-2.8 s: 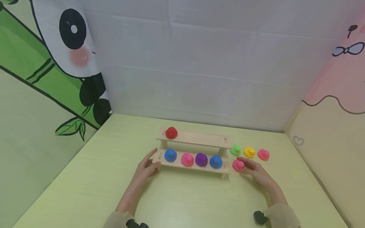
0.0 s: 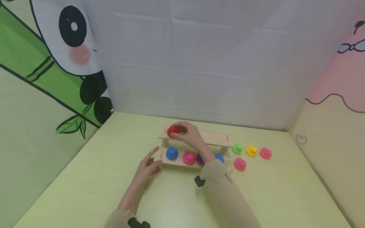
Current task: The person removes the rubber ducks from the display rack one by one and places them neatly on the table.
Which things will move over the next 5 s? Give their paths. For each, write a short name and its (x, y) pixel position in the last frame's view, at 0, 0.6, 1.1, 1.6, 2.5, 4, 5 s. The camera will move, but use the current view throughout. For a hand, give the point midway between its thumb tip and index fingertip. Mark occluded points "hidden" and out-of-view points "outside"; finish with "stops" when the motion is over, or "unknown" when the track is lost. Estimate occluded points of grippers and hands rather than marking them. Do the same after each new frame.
red rubber duck: (173, 132) (173, 131) (176, 135) (194, 148) (245, 165) (255, 168) (255, 167)
right hand: (166, 130) (167, 129) (170, 134) (188, 148) (239, 164) (250, 165) (250, 165)

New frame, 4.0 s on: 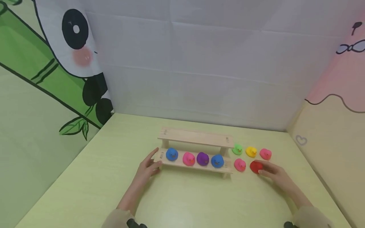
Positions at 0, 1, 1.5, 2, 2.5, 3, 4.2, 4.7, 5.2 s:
right hand: (251, 164) (251, 164) (251, 164) (251, 164) (251, 164) (252, 163) (231, 154) (218, 156) (212, 158)

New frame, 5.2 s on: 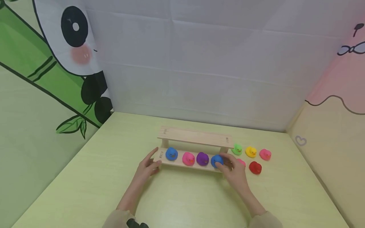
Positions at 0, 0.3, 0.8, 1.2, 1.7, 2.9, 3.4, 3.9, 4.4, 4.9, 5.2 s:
blue rubber duck: (217, 161) (216, 162) (215, 163) (220, 165) (227, 165) (260, 161) (270, 164) (272, 169) stops
right hand: (212, 158) (211, 159) (208, 161) (214, 162) (222, 163) (255, 160) (264, 162) (266, 167) stops

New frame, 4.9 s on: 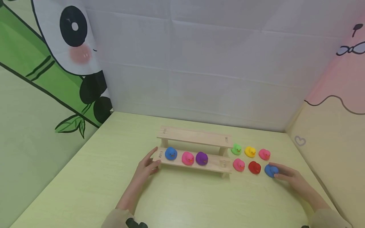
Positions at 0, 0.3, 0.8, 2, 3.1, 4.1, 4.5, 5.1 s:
right hand: (266, 167) (265, 166) (265, 168) (247, 141) (202, 150) (196, 159) (196, 160) (199, 161)

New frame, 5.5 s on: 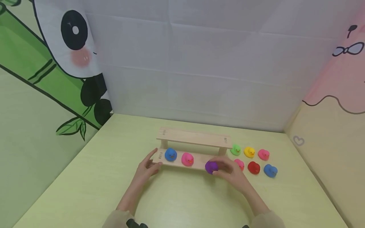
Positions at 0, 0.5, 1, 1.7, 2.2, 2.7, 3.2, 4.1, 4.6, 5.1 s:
purple rubber duck: (212, 167) (222, 174) (237, 178) (241, 187) stops
right hand: (206, 165) (217, 172) (231, 176) (234, 184) (237, 185) (237, 185) (238, 185) (238, 183) (238, 182) (235, 168)

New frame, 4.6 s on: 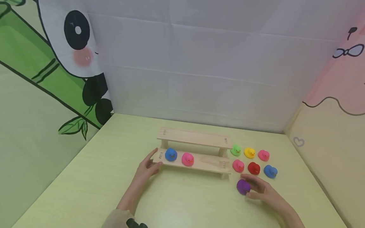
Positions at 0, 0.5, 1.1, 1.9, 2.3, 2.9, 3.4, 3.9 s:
right hand: (238, 182) (235, 168) (225, 160) (191, 156) (185, 155) stops

